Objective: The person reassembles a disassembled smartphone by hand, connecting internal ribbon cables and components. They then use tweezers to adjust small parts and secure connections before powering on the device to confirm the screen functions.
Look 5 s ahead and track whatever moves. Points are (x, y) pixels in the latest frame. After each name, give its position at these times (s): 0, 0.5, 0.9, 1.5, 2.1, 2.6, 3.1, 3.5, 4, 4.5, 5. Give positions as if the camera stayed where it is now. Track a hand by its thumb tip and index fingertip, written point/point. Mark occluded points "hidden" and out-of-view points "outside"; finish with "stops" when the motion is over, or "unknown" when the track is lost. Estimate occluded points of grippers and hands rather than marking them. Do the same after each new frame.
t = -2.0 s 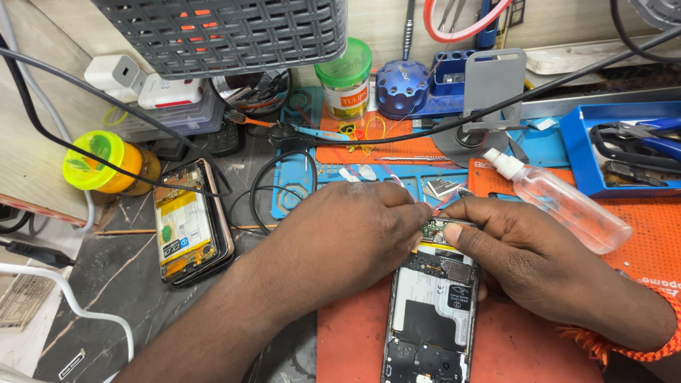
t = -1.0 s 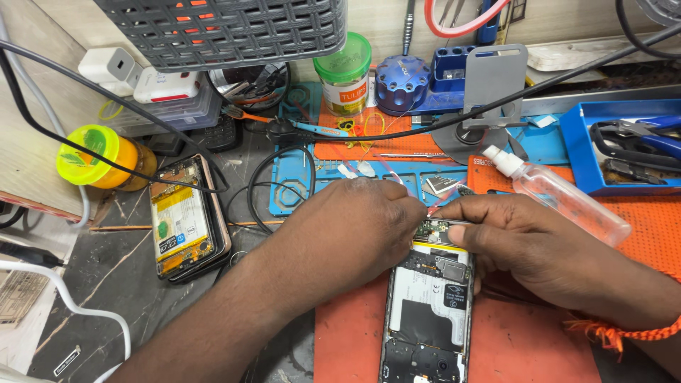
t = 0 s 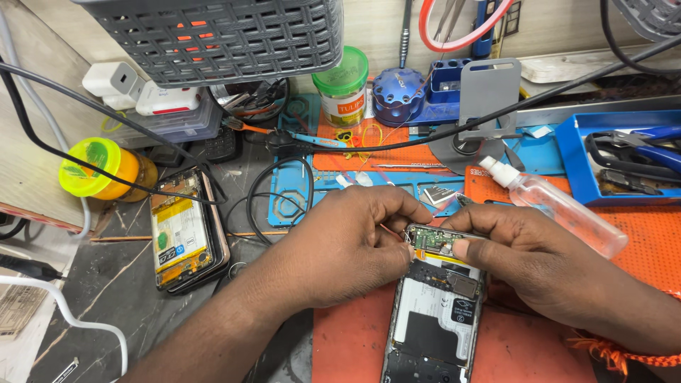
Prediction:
opened smartphone with white and black interior: (435, 322) (440, 320) (450, 327) (445, 328) stops
left hand: (406, 258)/(427, 231) (413, 262)/(436, 232) (424, 269)/(456, 229) (421, 267)/(449, 234) (432, 272)/(462, 232) (431, 276)/(463, 229) (420, 264)/(446, 228) (430, 268)/(446, 229) (430, 277)/(456, 234) (437, 245)/(441, 238) (427, 256)/(440, 233)
right hand: (456, 249)/(436, 250) (456, 253)/(439, 253) (464, 258)/(454, 259) (465, 261)/(445, 266) (468, 265)/(442, 265) (464, 268)/(445, 263) (454, 275)/(432, 249) (458, 263)/(448, 258) (455, 264)/(443, 261) (449, 271)/(435, 262) (448, 274)/(437, 263)

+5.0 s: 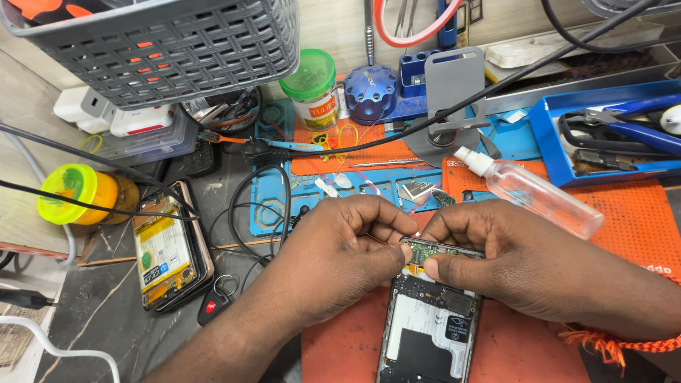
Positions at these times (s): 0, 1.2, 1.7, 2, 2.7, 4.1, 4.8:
opened smartphone with white and black interior: (430, 328) (428, 333) (427, 333) (425, 333) (425, 338) (423, 346) (420, 347)
left hand: (405, 256)/(418, 230) (402, 259)/(411, 219) (402, 264)/(408, 214) (399, 265)/(397, 215) (401, 273)/(401, 211) (400, 278)/(411, 230) (398, 283)/(409, 233)
right hand: (431, 270)/(421, 259) (422, 277)/(413, 264) (424, 278)/(412, 263) (426, 280)/(411, 265) (424, 287)/(420, 283) (419, 278)/(403, 253) (427, 294)/(425, 284)

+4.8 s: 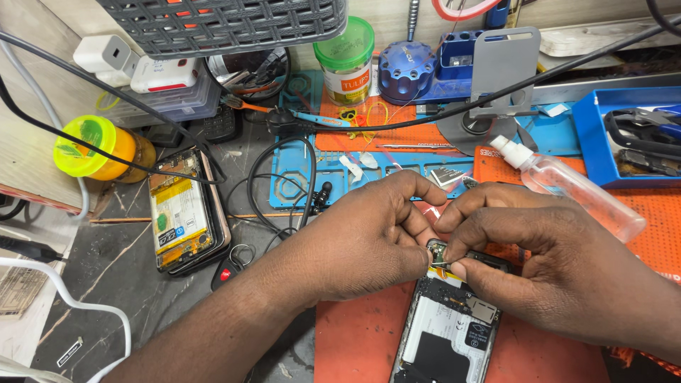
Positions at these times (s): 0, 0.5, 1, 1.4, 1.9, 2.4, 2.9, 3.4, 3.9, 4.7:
left hand: (429, 265)/(443, 214) (434, 264)/(440, 200) (432, 267)/(434, 209) (439, 267)/(438, 206) stops
right hand: (458, 278)/(457, 268) (471, 274)/(456, 260) (460, 263)/(449, 247) (457, 264)/(449, 256) (451, 258)/(445, 246) (455, 265)/(450, 255) (465, 274)/(464, 271) (464, 275)/(462, 274) (466, 274)/(464, 273) (463, 281)/(464, 274)

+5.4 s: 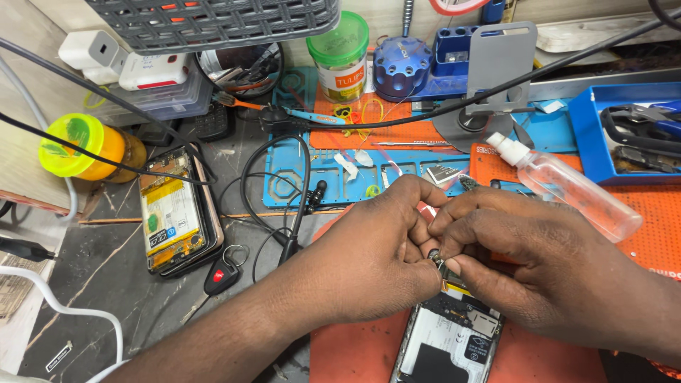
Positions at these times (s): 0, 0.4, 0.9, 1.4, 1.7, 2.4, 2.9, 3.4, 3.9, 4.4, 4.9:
opened smartphone with white and black interior: (447, 342) (447, 343) (449, 346) (449, 348) (447, 348) (450, 352) (450, 352) (450, 354) (453, 355) (452, 359) (454, 362)
left hand: (441, 274)/(440, 218) (435, 271)/(439, 211) (432, 270)/(436, 209) (436, 277)/(440, 210) (436, 287)/(443, 210) (432, 292)/(439, 206) (450, 286)/(450, 220) (445, 283)/(434, 217) (441, 292)/(446, 212) (449, 295)/(450, 233) (447, 298)/(451, 234)
right hand: (456, 275)/(452, 260) (458, 280)/(452, 260) (461, 284)/(458, 277) (461, 290)/(461, 286) (459, 291)/(457, 283) (457, 296)/(454, 277) (464, 306)/(458, 292) (463, 307)/(457, 296) (469, 305)/(461, 291) (466, 308)/(457, 297) (466, 310)/(459, 296)

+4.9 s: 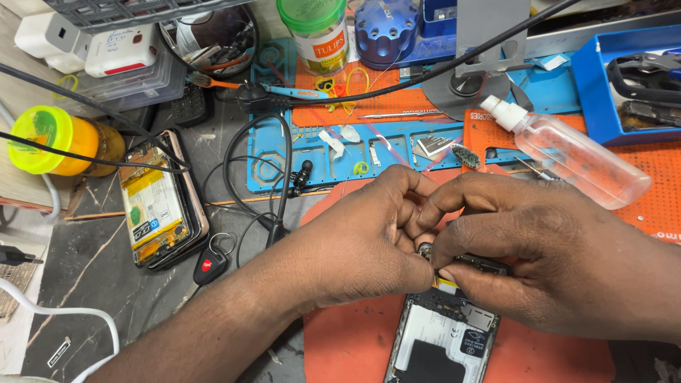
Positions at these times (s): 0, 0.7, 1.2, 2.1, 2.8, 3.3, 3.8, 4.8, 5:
left hand: (434, 274)/(439, 207) (428, 274)/(432, 218) (433, 273)/(430, 217) (423, 261)/(429, 200) (420, 261)/(427, 203) (428, 269)/(424, 208) (420, 265)/(423, 204) (426, 261)/(417, 192) (427, 258)/(423, 198)
right hand: (454, 285)/(447, 271) (451, 275)/(435, 252) (449, 269)/(433, 249) (446, 266)/(435, 245) (446, 269)/(428, 243) (446, 270)/(428, 247) (447, 273)/(428, 254) (439, 262)/(429, 242) (445, 249)/(423, 220)

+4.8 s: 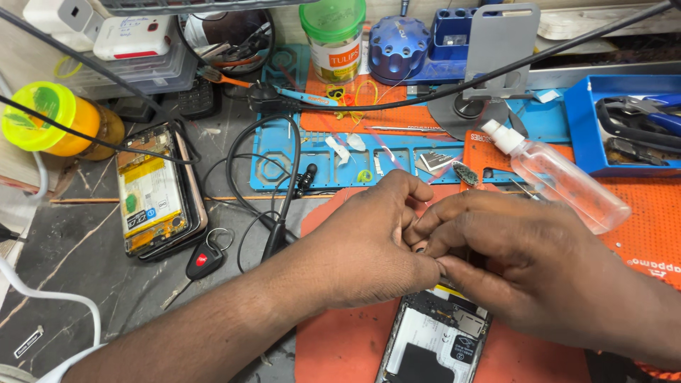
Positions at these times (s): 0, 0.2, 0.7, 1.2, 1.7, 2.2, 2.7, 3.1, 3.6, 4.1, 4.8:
opened smartphone with white and black interior: (434, 342) (433, 341) (439, 331) (443, 314) (405, 291) (410, 285) (410, 287) (412, 288) stops
black tweezers: hidden hidden hidden hidden hidden (648, 214) (555, 179) (536, 208) (529, 209) (529, 207) (548, 205)
left hand: (430, 272)/(423, 205) (432, 269)/(429, 211) (436, 262)/(429, 204) (446, 243)/(435, 241) (411, 218)/(418, 215) (410, 219)/(425, 214) (424, 217)/(437, 216) (426, 218)/(436, 215) (432, 218)/(441, 216) (427, 216)/(436, 215) (430, 212)/(444, 213)
right hand: (443, 274)/(435, 254) (450, 262)/(429, 232) (450, 262)/(439, 240) (465, 224)/(449, 210) (473, 284)/(464, 271) (658, 170)/(572, 153) (493, 202)/(483, 186) (476, 228)/(468, 200) (471, 229)/(462, 203) (473, 229)/(463, 203) (483, 221)/(474, 198)

